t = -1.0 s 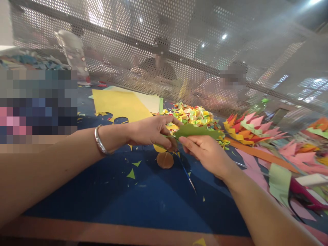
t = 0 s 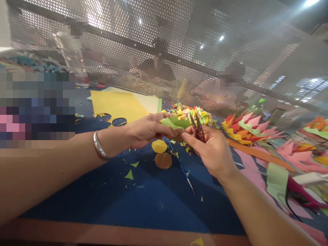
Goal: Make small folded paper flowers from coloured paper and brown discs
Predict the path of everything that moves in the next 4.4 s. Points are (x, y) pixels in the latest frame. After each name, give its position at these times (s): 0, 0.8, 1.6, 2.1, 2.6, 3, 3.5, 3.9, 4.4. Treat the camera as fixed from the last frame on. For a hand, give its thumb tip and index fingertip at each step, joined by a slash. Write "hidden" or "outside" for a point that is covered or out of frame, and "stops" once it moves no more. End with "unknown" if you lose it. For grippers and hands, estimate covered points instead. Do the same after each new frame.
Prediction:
green paper piece with scalloped edge: (177, 124) (179, 121) (177, 123) (177, 124) (177, 124) (178, 124) (186, 125) (189, 128) (181, 126)
brown cardboard disc: (178, 135) (178, 123) (179, 125) (179, 125) (180, 125) (180, 125) (181, 131) (183, 134) (176, 123)
small metal thread snips: (198, 128) (197, 121) (189, 123) (189, 124) (189, 123) (190, 123) (200, 122) (203, 123) (197, 120)
left hand: (180, 137)/(184, 123) (183, 124)/(175, 103) (185, 125)/(179, 116) (185, 126)/(181, 116) (185, 126)/(181, 115) (186, 126)/(181, 117) (190, 132)/(180, 115) (185, 122)/(180, 131) (183, 122)/(176, 123)
right hand: (182, 134)/(185, 137) (194, 125)/(188, 135) (190, 127)/(187, 139) (191, 127)/(190, 141) (189, 128)/(188, 139) (191, 127)/(192, 142) (190, 127)/(191, 132) (190, 128)/(194, 134) (198, 123)/(190, 134)

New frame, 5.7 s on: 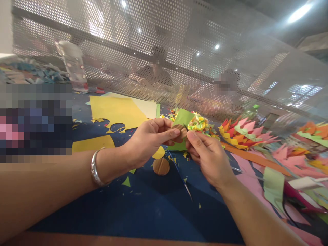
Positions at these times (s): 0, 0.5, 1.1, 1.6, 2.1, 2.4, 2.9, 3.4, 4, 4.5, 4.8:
green paper piece with scalloped edge: (181, 128) (181, 130) (181, 132) (180, 136) (180, 138) stops
right hand: (190, 132)/(189, 150) (188, 133)/(191, 150) (187, 135)/(193, 153) stops

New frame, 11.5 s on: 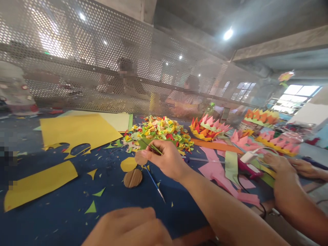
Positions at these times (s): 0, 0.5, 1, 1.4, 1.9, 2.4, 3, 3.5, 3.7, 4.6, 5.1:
green paper piece with scalloped edge: (147, 143) (147, 151) (159, 148) (152, 152) (147, 155) (145, 155) (145, 155) (145, 156) (149, 146) (144, 147) (143, 149)
brown cardboard disc: (141, 158) (135, 159) (138, 152) (135, 152) (132, 157) (127, 151) (125, 149) (124, 147) (121, 156) (123, 162) hidden
small metal thread snips: (154, 148) (149, 151) (155, 145) (150, 147) (147, 151) (151, 149) (149, 151) (149, 151) (149, 153) (148, 156) (148, 158)
right hand: (141, 154)/(149, 157) (138, 154)/(146, 160) (144, 146)/(149, 155) (139, 150)/(145, 158) (135, 155)/(141, 161) (140, 151)/(144, 158) (140, 154)/(142, 159) (139, 156)/(143, 161) (139, 157)/(142, 162) (137, 158)/(142, 164) (137, 160)/(142, 166)

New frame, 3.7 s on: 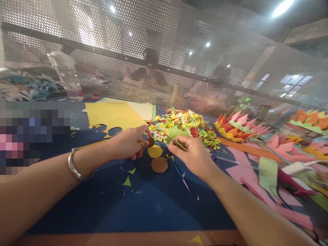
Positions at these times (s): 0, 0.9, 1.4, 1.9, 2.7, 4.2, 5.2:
green paper piece with scalloped edge: (178, 136) (173, 137) (172, 138) (174, 137) (177, 137) (171, 163) (171, 163)
yellow paper disc: (155, 151) (155, 151) (155, 149) (156, 134) (161, 140) (160, 144) (162, 145)
left hand: (152, 142)/(151, 139) (155, 153)/(155, 148) (156, 149)/(155, 148) (162, 134)/(161, 133) (170, 148)/(164, 125) (163, 142)/(167, 143) (169, 147)/(170, 148)
right hand: (168, 145)/(170, 151) (167, 146)/(170, 152) (166, 148)/(170, 154) (167, 144)/(169, 147) (168, 141)/(170, 143) (169, 148)/(169, 148) (170, 145)/(173, 147)

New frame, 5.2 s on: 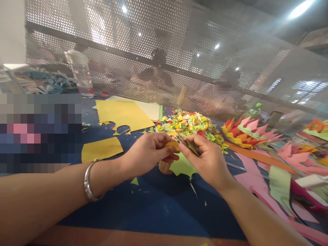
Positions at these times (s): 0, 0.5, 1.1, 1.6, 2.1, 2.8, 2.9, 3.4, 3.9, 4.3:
small metal thread snips: (190, 146) (190, 147) (189, 149) (191, 149) (186, 150) (191, 147) (194, 146) (186, 149) (172, 154) (174, 153)
yellow paper disc: (173, 146) (173, 148) (175, 146) (175, 145) (171, 149) (177, 146) (179, 144) (175, 150) (169, 138) (172, 141)
left hand: (178, 149)/(179, 150) (180, 150)/(174, 153) (179, 149)/(175, 153) (178, 148)/(175, 153) (169, 157)/(170, 156) (161, 154)/(160, 156) (163, 149)/(165, 149) (175, 153)/(172, 154) (172, 140)/(168, 140) (173, 146)/(175, 141)
right hand: (180, 147)/(182, 148) (180, 147)/(182, 151) (178, 150)/(181, 153) (181, 151)/(183, 153) (179, 154)/(181, 156) (183, 151)/(186, 154) (185, 150)/(187, 152) (180, 152)/(184, 155) (179, 158)/(173, 148) (178, 156)/(176, 151)

